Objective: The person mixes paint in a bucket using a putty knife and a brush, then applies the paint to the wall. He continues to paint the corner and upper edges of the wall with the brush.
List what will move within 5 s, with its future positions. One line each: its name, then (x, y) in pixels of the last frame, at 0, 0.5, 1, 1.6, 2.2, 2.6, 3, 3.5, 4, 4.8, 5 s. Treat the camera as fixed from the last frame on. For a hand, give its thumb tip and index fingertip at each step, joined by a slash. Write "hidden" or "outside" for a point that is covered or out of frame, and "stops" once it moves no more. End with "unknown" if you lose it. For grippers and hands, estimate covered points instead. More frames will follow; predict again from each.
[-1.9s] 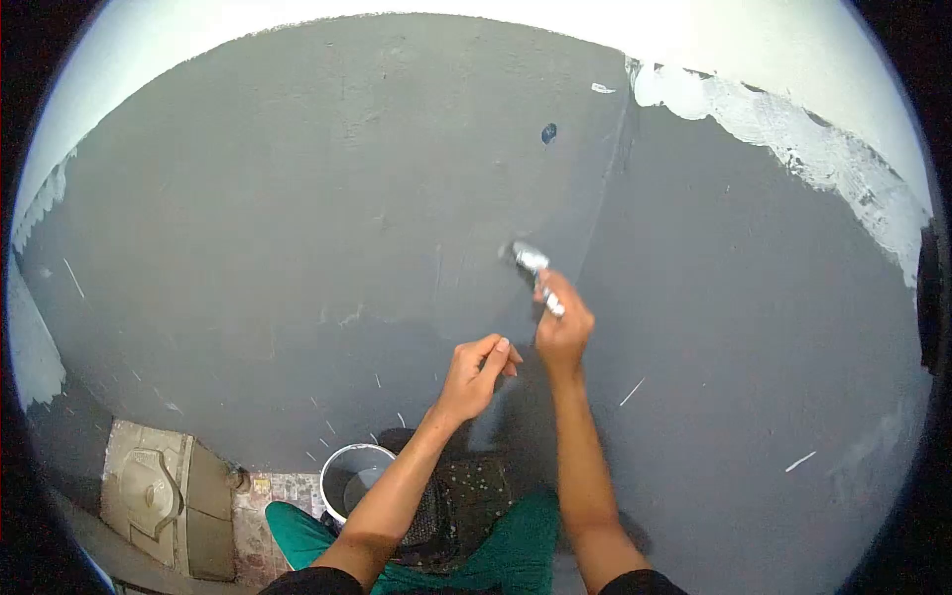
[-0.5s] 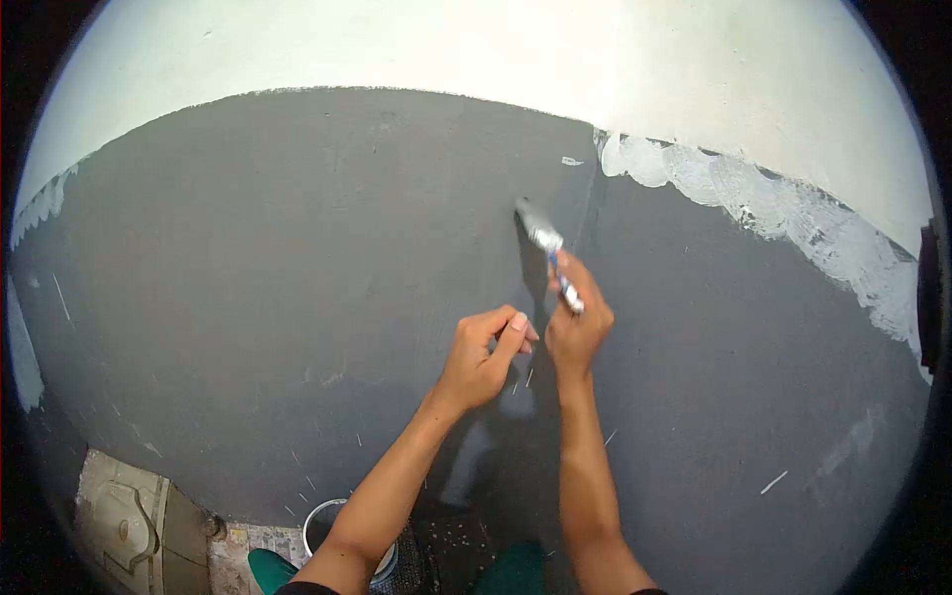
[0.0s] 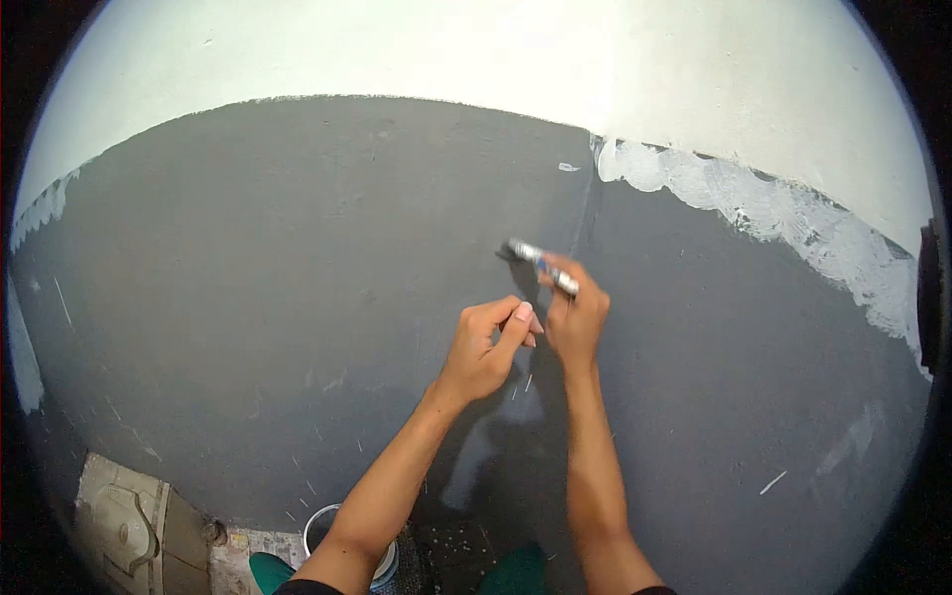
paint-stained brush with blue and white handle: (534, 259) (521, 308) (580, 196) (600, 179) (596, 196) (605, 173) (597, 162) (607, 165) (587, 150) (584, 150) (596, 158)
left hand: (526, 306)/(532, 332) (533, 314)/(541, 338) (574, 264)/(575, 292) (594, 253)/(595, 280) (582, 259)/(584, 287) (578, 258)/(580, 287) (572, 258)/(576, 287) (563, 258)/(567, 290) (549, 252)/(555, 285) (514, 252)/(524, 285) (517, 255)/(527, 288)
right hand: (562, 288)/(552, 259) (552, 335)/(541, 309) (592, 237)/(591, 208) (608, 222)/(608, 189) (599, 224)/(604, 206) (596, 191)/(610, 178) (588, 175)/(599, 165) (603, 176)/(611, 168) (576, 160)/(588, 153) (577, 155)/(586, 151) (587, 165)/(598, 159)

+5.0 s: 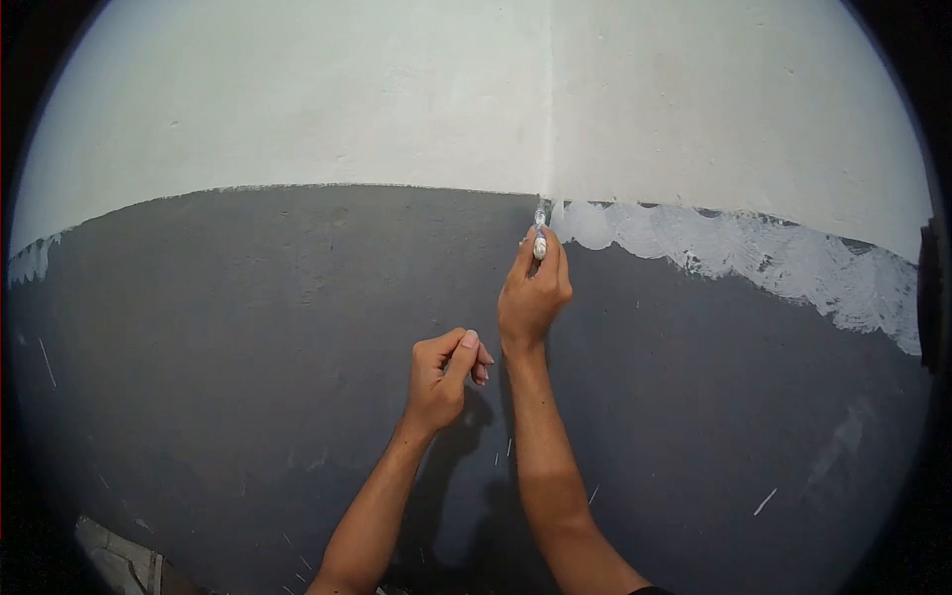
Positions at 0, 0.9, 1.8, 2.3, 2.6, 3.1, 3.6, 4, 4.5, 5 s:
paint-stained brush with blue and white handle: (540, 228) (545, 223) (550, 222) (554, 222) (554, 218) (559, 214) (557, 217) (556, 213) (559, 214) (559, 221)
right hand: (532, 236)/(542, 228) (538, 234)/(547, 227) (558, 227)/(559, 224) (563, 238)/(568, 227) (554, 246)/(561, 233) (561, 236)/(569, 225) (564, 241)/(568, 234) (560, 233)/(565, 225) (566, 235)/(569, 228) (564, 243)/(568, 237)

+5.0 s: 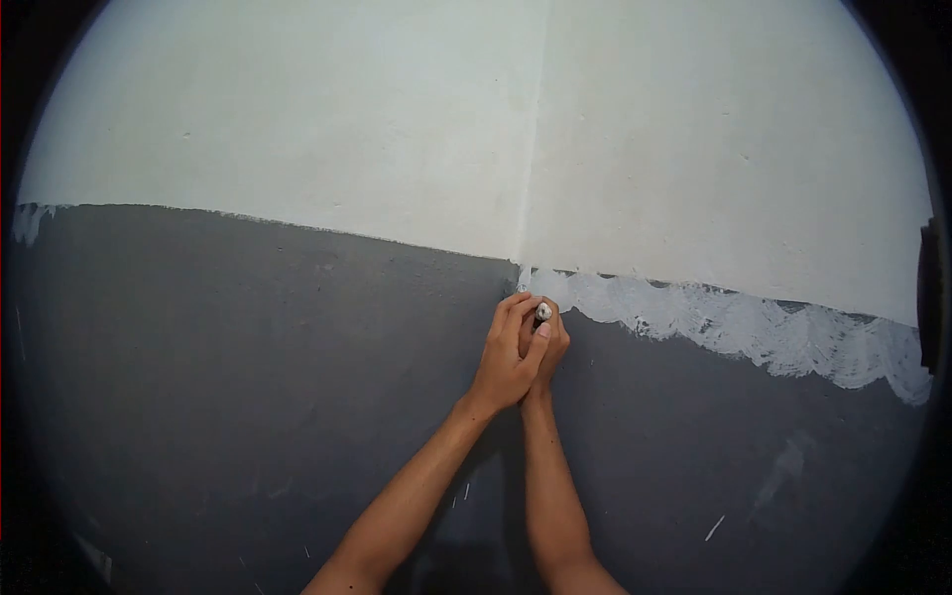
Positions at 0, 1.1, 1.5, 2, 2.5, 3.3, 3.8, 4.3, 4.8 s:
paint-stained brush with blue and white handle: (528, 287) (517, 278) (521, 278) (513, 278) (508, 277) (484, 278) (481, 275) (475, 277) (437, 283)
right hand: (530, 306)/(534, 301) (525, 297)/(527, 290) (525, 297)/(528, 289) (521, 300)/(524, 291) (521, 298)/(522, 289) (506, 301)/(508, 291) (501, 302)/(503, 292) (494, 305)/(496, 295) (447, 326)/(449, 314)

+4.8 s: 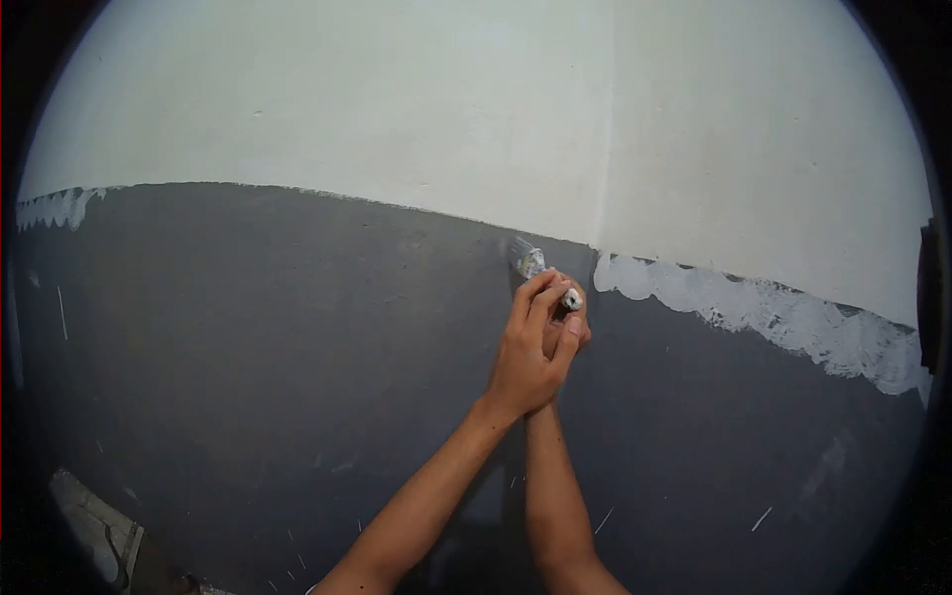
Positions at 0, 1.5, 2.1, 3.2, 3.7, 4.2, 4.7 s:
paint-stained brush with blue and white handle: (535, 265) (505, 330) (487, 425) (515, 354) (547, 383) (515, 447) (535, 377)
left hand: (573, 322)/(564, 286) (463, 401)/(469, 397) (462, 470)/(467, 473) (516, 401)/(516, 405) (538, 440)/(537, 442) (528, 458)/(527, 461) (504, 458)/(504, 461)
right hand: (540, 307)/(542, 295) (528, 366)/(521, 340) (507, 438)/(500, 427) (532, 382)/(529, 362) (570, 402)/(562, 384) (528, 477)/(525, 466) (548, 407)/(545, 386)

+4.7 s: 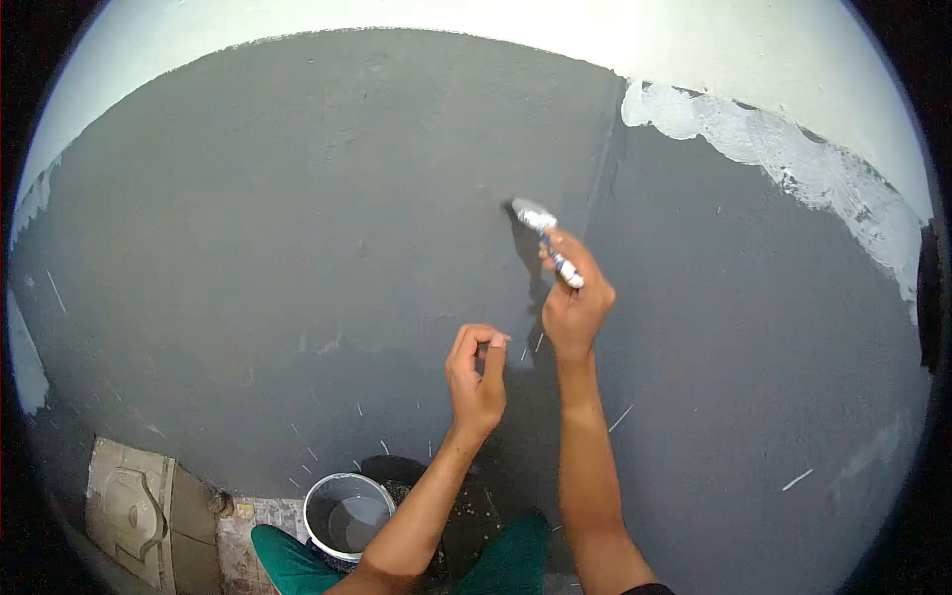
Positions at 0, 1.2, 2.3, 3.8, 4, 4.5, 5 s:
paint-stained brush with blue and white handle: (541, 226) (453, 385) (429, 326) (416, 316) (404, 238) (426, 417) (430, 396)
left hand: (499, 336)/(500, 339) (423, 427)/(433, 429) (413, 373)/(410, 378) (427, 376)/(453, 364) (417, 293)/(450, 279) (439, 439)/(454, 445) (447, 429)/(443, 430)
right hand: (559, 268)/(554, 239) (468, 416)/(460, 399) (428, 372)/(419, 372) (431, 364)/(439, 329) (421, 285)/(432, 258) (433, 440)/(438, 444) (441, 414)/(431, 428)

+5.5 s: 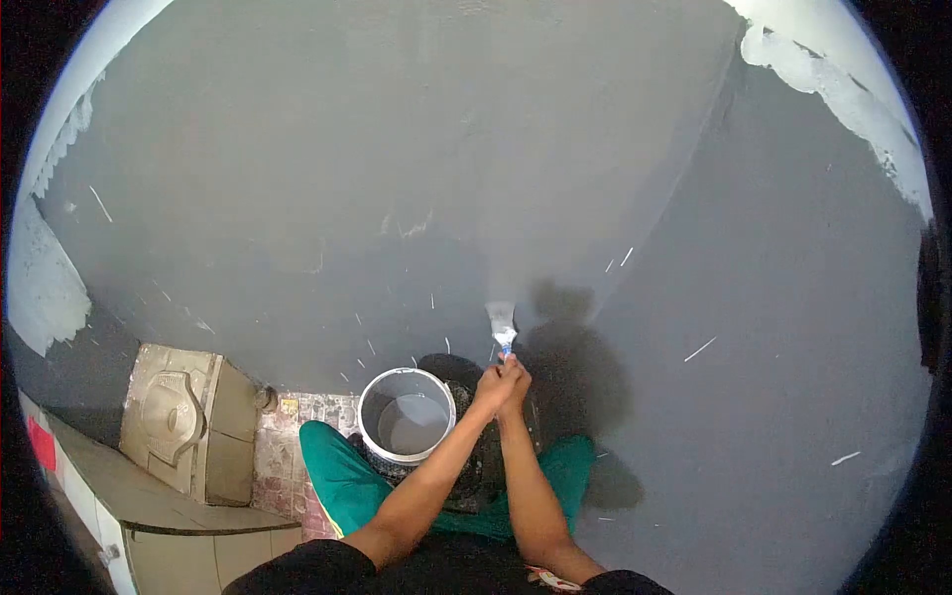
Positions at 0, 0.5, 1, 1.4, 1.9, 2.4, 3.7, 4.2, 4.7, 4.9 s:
paint-stained brush with blue and white handle: (504, 335) (517, 222) (491, 303) (519, 108) (498, 292) (544, 97) (604, 218) (553, 325) (621, 255) (574, 319)
left hand: (522, 361)/(509, 366) (536, 282)/(518, 270) (508, 328)/(499, 336) (575, 158)/(543, 153) (520, 323)/(508, 338) (598, 137)/(555, 139) (631, 280)/(604, 253) (571, 346)/(554, 346) (636, 315)/(614, 291) (586, 354)/(569, 345)
right hand: (509, 354)/(497, 360) (524, 257)/(504, 256) (496, 317)/(488, 331) (527, 162)/(523, 183) (505, 317)/(502, 330) (547, 142)/(542, 169) (600, 257)/(589, 270) (554, 329)/(541, 335) (619, 287)/(603, 296) (570, 337)/(563, 349)

